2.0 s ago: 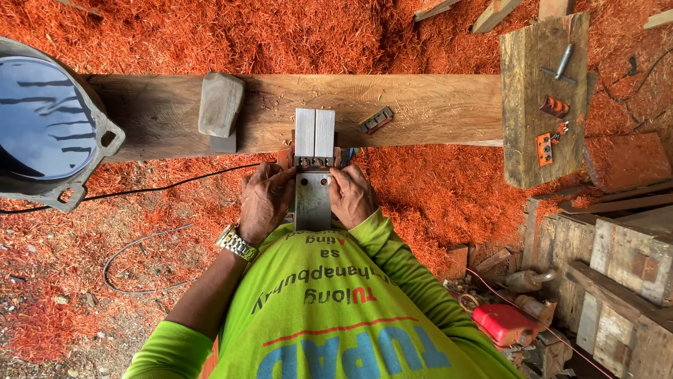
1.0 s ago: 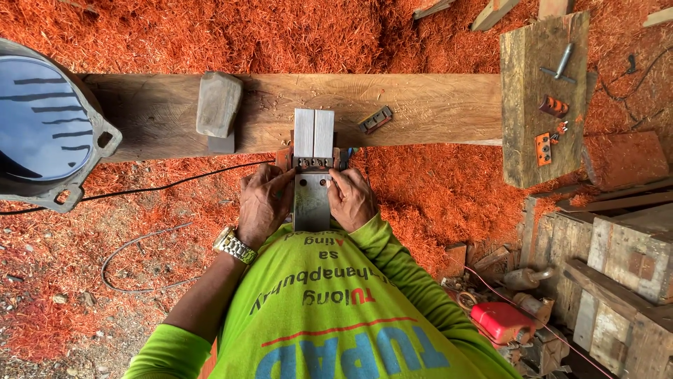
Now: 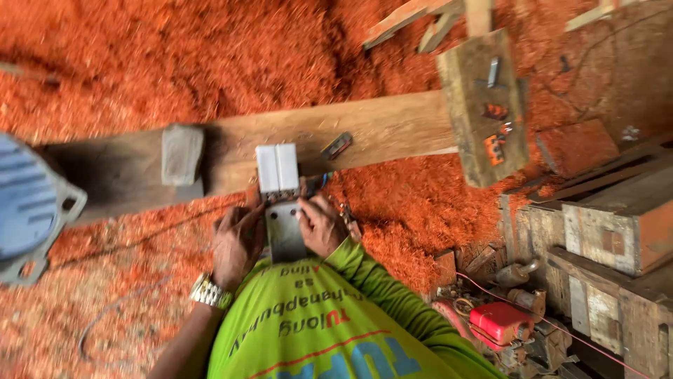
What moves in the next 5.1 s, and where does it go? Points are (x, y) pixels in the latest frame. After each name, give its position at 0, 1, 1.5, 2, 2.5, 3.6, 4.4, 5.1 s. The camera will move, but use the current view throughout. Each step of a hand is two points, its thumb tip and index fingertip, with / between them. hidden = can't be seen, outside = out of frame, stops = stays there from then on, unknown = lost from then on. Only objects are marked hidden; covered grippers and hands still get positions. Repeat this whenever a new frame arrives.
right hand: (302, 213)/(298, 201) (290, 219)/(292, 207) (288, 219)/(291, 201) (294, 219)/(298, 214) (293, 219)/(298, 213) (292, 221)/(297, 212) (293, 216)/(296, 199) (317, 198)/(316, 188)

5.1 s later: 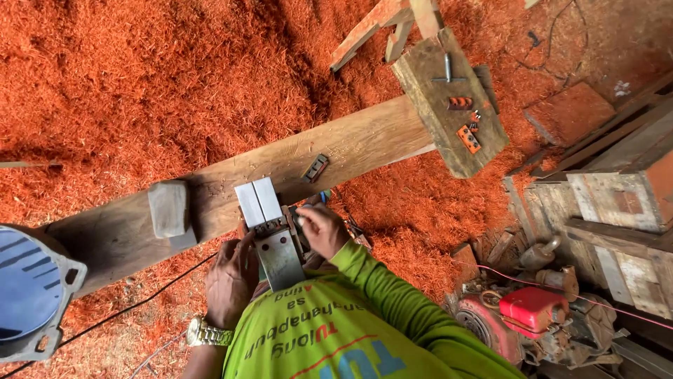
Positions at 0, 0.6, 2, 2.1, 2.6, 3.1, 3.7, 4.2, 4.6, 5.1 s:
orange three-hole clamp plate: (469, 139) (469, 139) (478, 135) (466, 129) (405, 120) (399, 127) (410, 83) (366, 124) (377, 107) (395, 121)
left hand: (253, 250)/(251, 231) (226, 257)/(224, 245) (230, 253)/(223, 239) (230, 251)/(224, 236) (229, 250)/(226, 234) (229, 252)/(224, 236) (228, 254)/(223, 241) (231, 252)/(227, 237) stops
right hand: (302, 218)/(299, 209) (363, 169)/(365, 180) (470, 153)/(472, 153) (460, 151)/(462, 149) (388, 148)/(390, 144) (400, 143)/(380, 120) (384, 114)/(412, 86) (349, 143)/(372, 114) (352, 126)/(377, 106) (378, 147)/(396, 130)

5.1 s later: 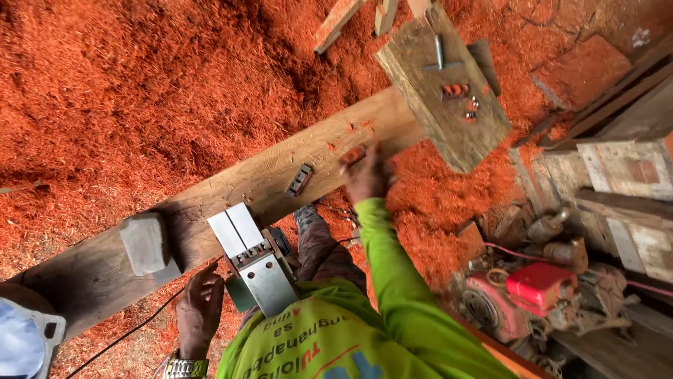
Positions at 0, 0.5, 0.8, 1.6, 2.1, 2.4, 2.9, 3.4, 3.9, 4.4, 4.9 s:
orange three-hole clamp plate: (352, 156) (343, 157) (393, 110) (340, 149) (356, 160) (341, 177) (265, 281) (269, 269) (267, 257) (262, 262) (257, 259)
left hand: (220, 286)/(213, 270) (219, 284)/(213, 268) (221, 283)/(214, 268) (225, 283)/(214, 266) (210, 279)/(194, 264) (214, 277)/(198, 259) (217, 283)/(213, 275) (237, 290)/(236, 287) (248, 286)/(246, 283) (256, 288)/(248, 288) (243, 281)/(240, 278)
right hand: (354, 157)/(369, 140) (335, 171)/(359, 139) (377, 123)/(412, 103) (331, 160)/(354, 128) (375, 166)/(352, 159) (367, 181)/(335, 172) (278, 296)/(263, 274) (272, 284)/(269, 255) (267, 276)/(267, 248) (279, 258)/(274, 246) (281, 258)/(282, 254)

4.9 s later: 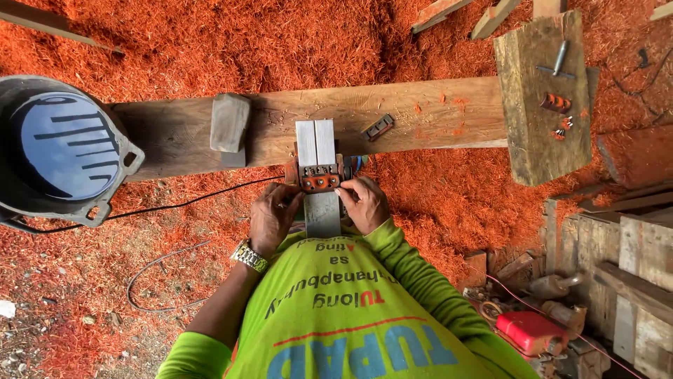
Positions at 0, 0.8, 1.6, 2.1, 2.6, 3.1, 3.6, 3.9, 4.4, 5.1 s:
left hand: (301, 196)/(298, 192) (298, 187)/(298, 183) (298, 187)/(298, 182) (298, 186)/(297, 181) (297, 175)/(287, 168) (304, 171)/(291, 155) (304, 174)/(295, 156) (305, 175)/(295, 157) (307, 175)/(296, 154) (305, 168)/(294, 150)
right hand: (340, 192)/(343, 189) (340, 181)/(341, 179) (337, 185)/(328, 174) (335, 185)/(327, 174) (335, 185)/(327, 173) (344, 172)/(349, 158) (346, 172)/(343, 164) (347, 171)/(344, 159) (343, 175)/(344, 160) (342, 176)/(344, 163)

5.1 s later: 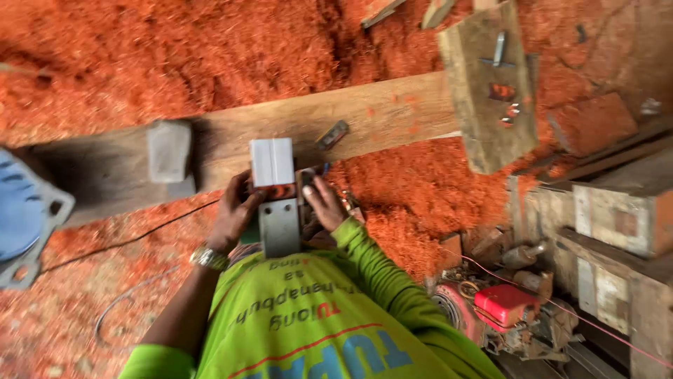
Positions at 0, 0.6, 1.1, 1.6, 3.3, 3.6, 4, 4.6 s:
orange three-hole clamp plate: (277, 192) (269, 199) (259, 204) (260, 205) (255, 196) hidden hidden hidden
small metal bolts: (507, 120) (507, 120) (507, 120) (505, 118) (417, 141) (283, 189) (266, 196) (238, 208)
electric hand planer: (278, 199) (271, 206) (262, 211) (262, 211) (263, 196) (237, 193) (277, 194) (277, 194)
left hand: (263, 193)/(250, 174) (253, 201)/(246, 181) (242, 205)/(236, 189) (243, 205)/(239, 189) (243, 194)/(249, 181) (227, 183)/(221, 173) (211, 182)/(230, 178) (216, 186)/(234, 184)
right hand: (306, 191)/(307, 177) (417, 138)/(412, 156) (492, 133)/(491, 132) (482, 126)/(498, 130) (382, 140)/(383, 133) (269, 198)/(265, 190) (231, 215)/(225, 202) (246, 214)/(246, 210)

